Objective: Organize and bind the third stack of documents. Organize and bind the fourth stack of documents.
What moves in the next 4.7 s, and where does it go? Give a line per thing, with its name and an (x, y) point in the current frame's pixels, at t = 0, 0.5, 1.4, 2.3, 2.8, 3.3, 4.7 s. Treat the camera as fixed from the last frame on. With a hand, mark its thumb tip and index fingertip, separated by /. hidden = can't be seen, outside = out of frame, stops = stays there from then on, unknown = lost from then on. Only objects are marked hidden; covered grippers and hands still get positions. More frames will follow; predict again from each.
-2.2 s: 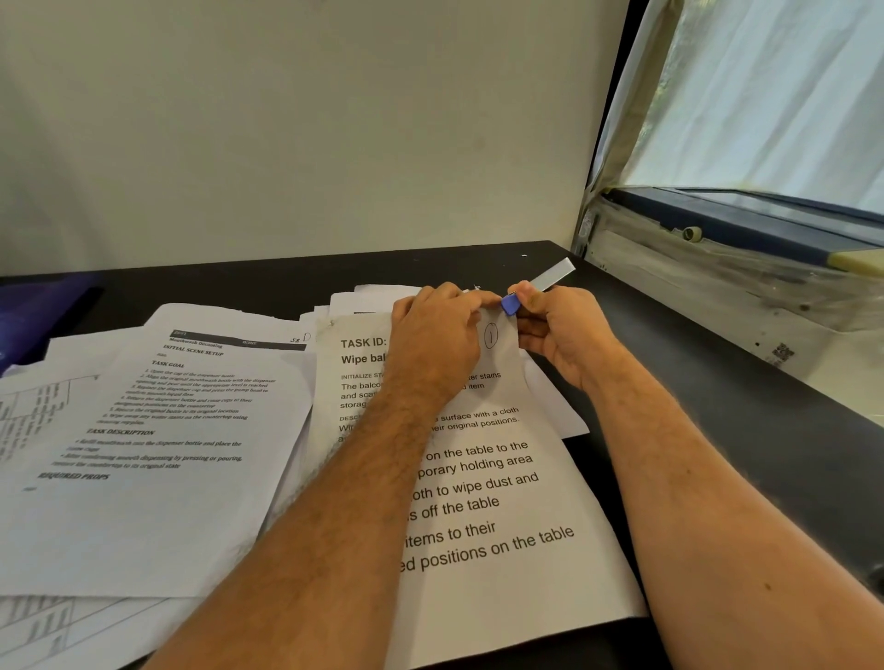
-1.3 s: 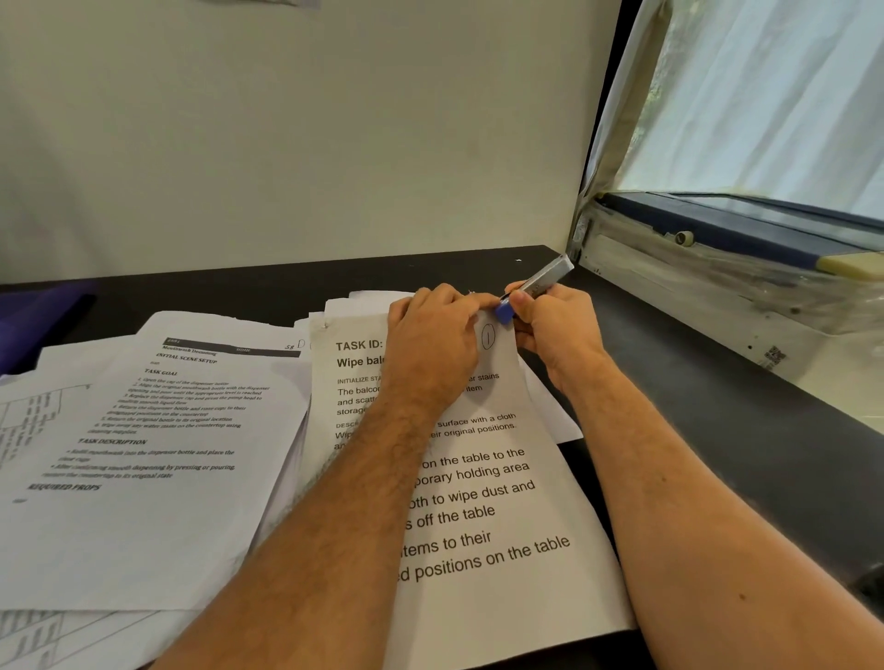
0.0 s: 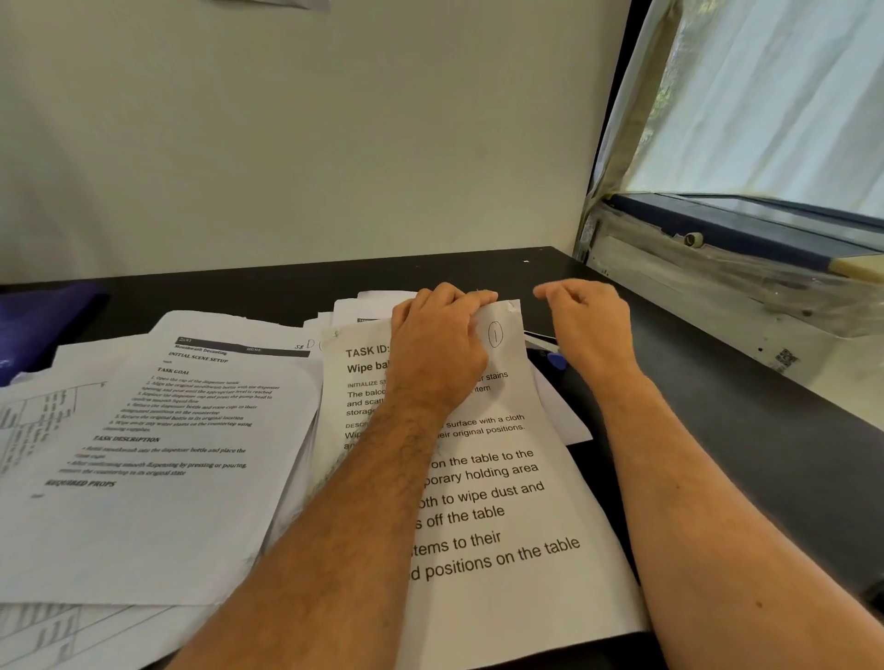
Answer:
paper stack titled 'Wipe balcony table clean': (472, 463) (468, 463) (278, 429) outside outside outside outside
sheaf of bed sheet instruction pages: hidden hidden hidden (332, 419) (332, 419) (332, 419) (406, 437)
left hand: (474, 317)/(485, 283) (456, 308)/(458, 275) (188, 349)/(204, 342) outside outside (198, 443)/(223, 399) (373, 386)/(323, 308)
right hand: (552, 283)/(532, 293) (500, 334)/(484, 334) (422, 354)/(390, 334) outside outside (338, 353)/(325, 341) (408, 364)/(418, 317)

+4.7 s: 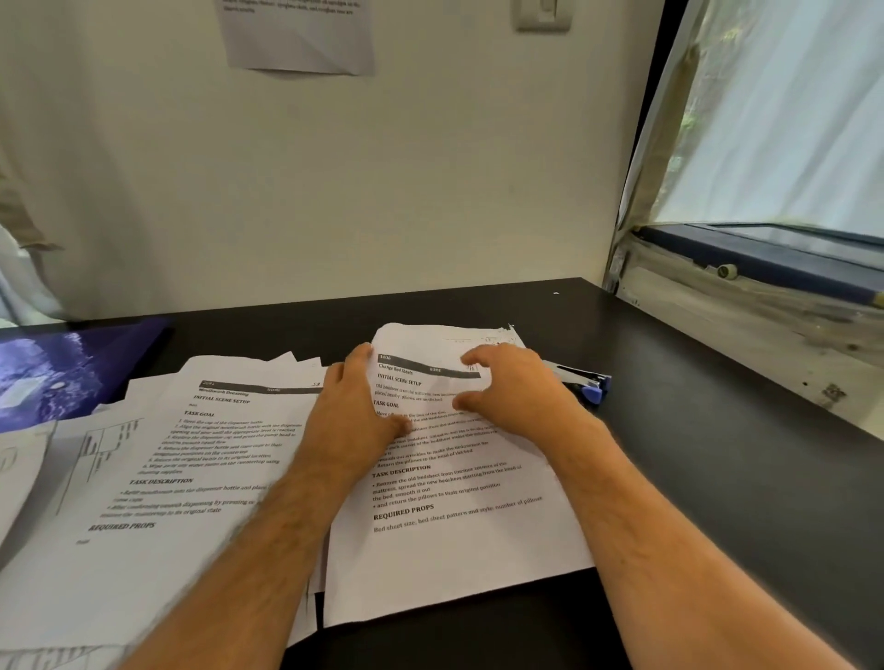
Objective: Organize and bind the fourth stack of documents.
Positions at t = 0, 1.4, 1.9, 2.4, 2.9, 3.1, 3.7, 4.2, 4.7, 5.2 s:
sheaf of bed sheet instruction pages: (449, 470) (471, 475) (480, 487) (472, 478) (472, 488) (472, 496) (467, 491) (471, 479) (475, 485) (467, 480)
left hand: (413, 418)/(367, 344) (399, 383)/(432, 385) (423, 410)/(388, 375) (386, 382)/(361, 353) (399, 366)/(406, 364) (403, 384)/(385, 351) (367, 375)/(342, 343) (385, 384)/(412, 385) (388, 379)/(365, 347) (412, 383)/(443, 398)
right hand: (447, 397)/(455, 352) (487, 370)/(462, 338) (521, 395)/(495, 395) (473, 365)/(478, 360) (488, 395)/(482, 395) (496, 409)/(482, 404) (479, 399)/(479, 385) (487, 382)/(481, 309) (484, 404)/(475, 391) (488, 390)/(473, 377)

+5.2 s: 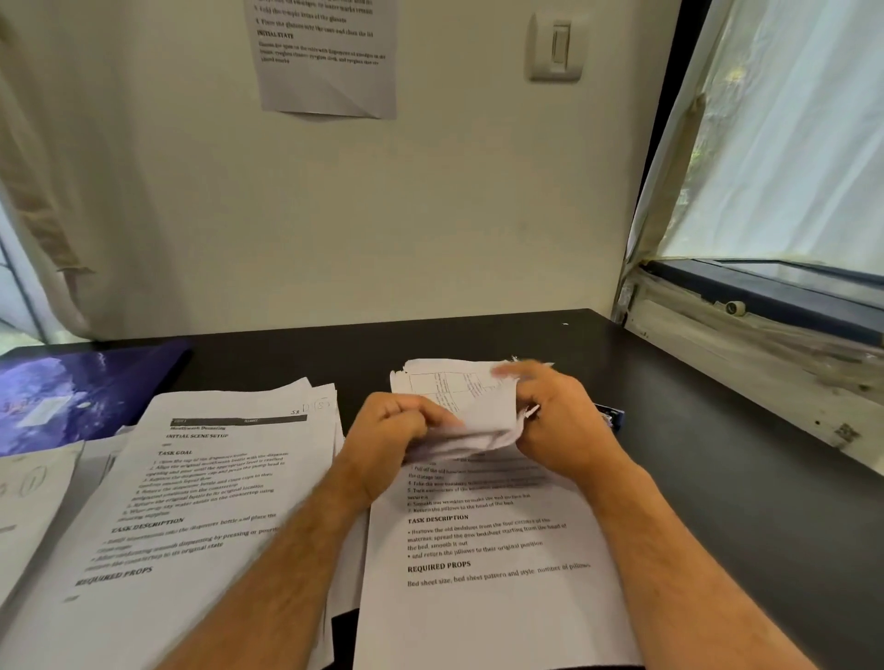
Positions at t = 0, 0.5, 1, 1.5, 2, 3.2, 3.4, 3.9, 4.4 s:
sheaf of bed sheet instruction pages: (483, 514) (485, 518) (478, 516) (472, 513) (480, 474) (540, 466) stops
sheets with a printed table on the front: hidden hidden (455, 346) (381, 361) (350, 394) (344, 164) (388, 374) (396, 552) (394, 552)
left hand: (428, 414)/(458, 429) (421, 406)/(417, 374) (422, 399)/(425, 388) (326, 368)/(279, 329) (265, 356)/(286, 359) unknown
right hand: (501, 422)/(487, 409) (494, 433)/(487, 421) (482, 390)/(485, 349) (477, 380)/(469, 379) (457, 371)/(453, 359) outside (385, 168)/(377, 190) (372, 412)/(375, 419) (366, 422)/(367, 420)

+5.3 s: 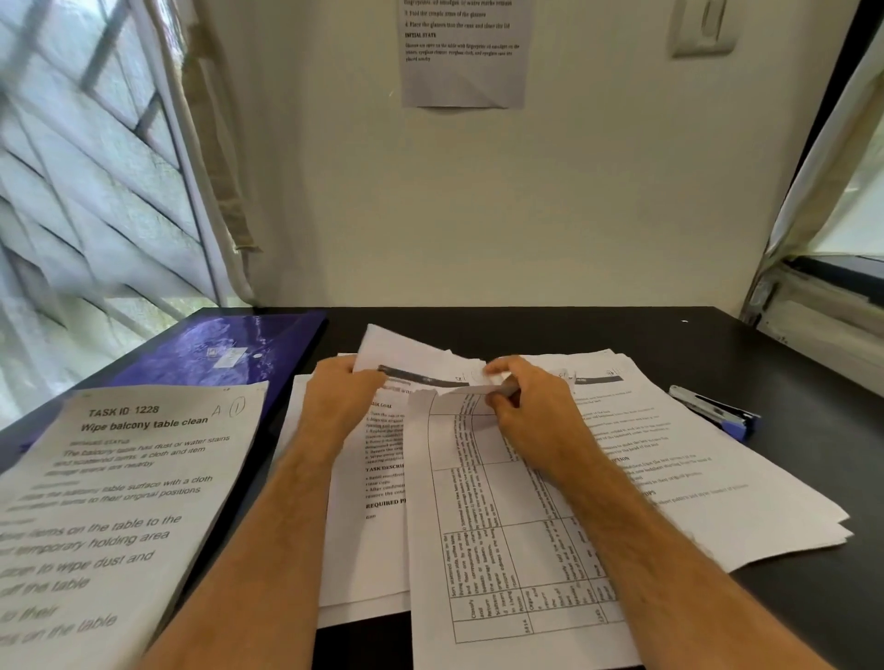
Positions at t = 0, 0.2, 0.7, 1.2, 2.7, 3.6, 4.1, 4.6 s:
sheets with a printed table on the front: (508, 518) (505, 521) (501, 523) (505, 523) (499, 528) (470, 481) (442, 308) (517, 167)
mouthwash instruction page with dark header: (384, 449) (383, 461) (383, 469) (377, 469) (370, 476) (357, 457) (420, 449) (420, 449)
left hand: (383, 373)/(391, 369) (441, 369)/(449, 400) (409, 409)/(369, 370) (382, 405)/(308, 355) (417, 364)/(425, 403) (325, 310)/(328, 322) (324, 141)/(337, 137) outside
right hand: (486, 391)/(484, 368) (480, 391)/(480, 343) (485, 408)/(471, 398) (486, 404)/(472, 394) (476, 399)/(469, 387) (444, 356)/(446, 340) (423, 151)/(439, 83) outside

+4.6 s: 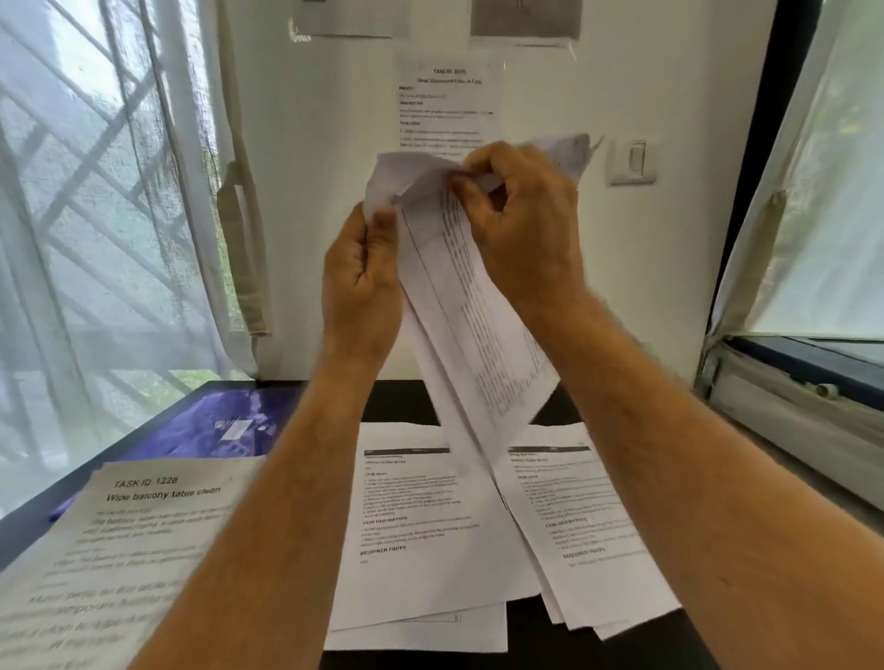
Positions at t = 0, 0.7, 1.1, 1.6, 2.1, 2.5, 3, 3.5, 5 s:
sheaf of bed sheet instruction pages: (580, 525) (580, 525) (580, 525) (580, 525) (559, 429) (560, 432) (555, 461) (563, 443) (609, 555)
sheets with a printed table on the front: (477, 304) (550, 547) (589, 572) (589, 580) (579, 575) (579, 574) (578, 574) (578, 575) (523, 397)
left hand: (388, 207)/(409, 209) (474, 430)/(489, 455) (510, 470)/(509, 478) (501, 444)/(480, 425) (499, 437)/(500, 428) (529, 445)/(517, 458) (478, 435)/(476, 428) (527, 446)/(511, 432) (454, 273)/(490, 287)
right hand: (460, 171)/(469, 172) (519, 421)/(519, 418) (604, 470)/(584, 466) (575, 475)/(563, 473) (561, 460)/(562, 407) (556, 448)/(554, 405) (558, 464)/(554, 457) (554, 464)/(544, 426) (522, 276)/(518, 269)

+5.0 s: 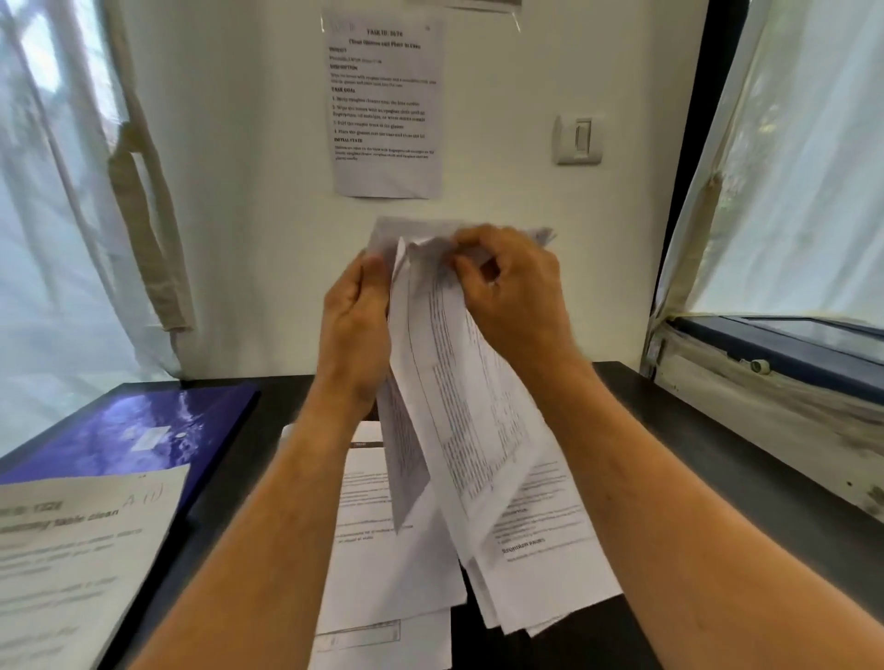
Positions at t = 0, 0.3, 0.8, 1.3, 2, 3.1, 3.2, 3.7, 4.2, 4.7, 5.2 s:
sheets with a printed table on the front: (463, 387) (410, 321) (396, 394) (390, 387) (373, 394) (459, 587) (462, 591) (464, 594) (463, 591) (458, 595) (456, 594)
mouthwash instruction page with dark header: (373, 525) (373, 525) (373, 525) (373, 525) (373, 525) (373, 525) (373, 525) (329, 522) (326, 558) (315, 555) (311, 553)
left hand: (379, 248)/(420, 264) (389, 222)/(362, 184) (315, 316)/(318, 307) (334, 374)/(337, 360) (329, 420)/(339, 407) (416, 453)/(422, 473) (374, 418)/(397, 438) (311, 464)/(261, 432) (415, 473)/(394, 493) (317, 480)/(285, 452) (267, 447)/(278, 443)
right hand: (460, 252)/(456, 244) (398, 174)/(404, 160) (452, 342)/(458, 344) (428, 372)/(458, 346) (438, 401)/(434, 386) (436, 459)/(432, 464) (442, 480)/(436, 482) (438, 487)/(430, 482) (427, 473)/(418, 441) (430, 470)/(415, 472) (429, 475)/(415, 475)

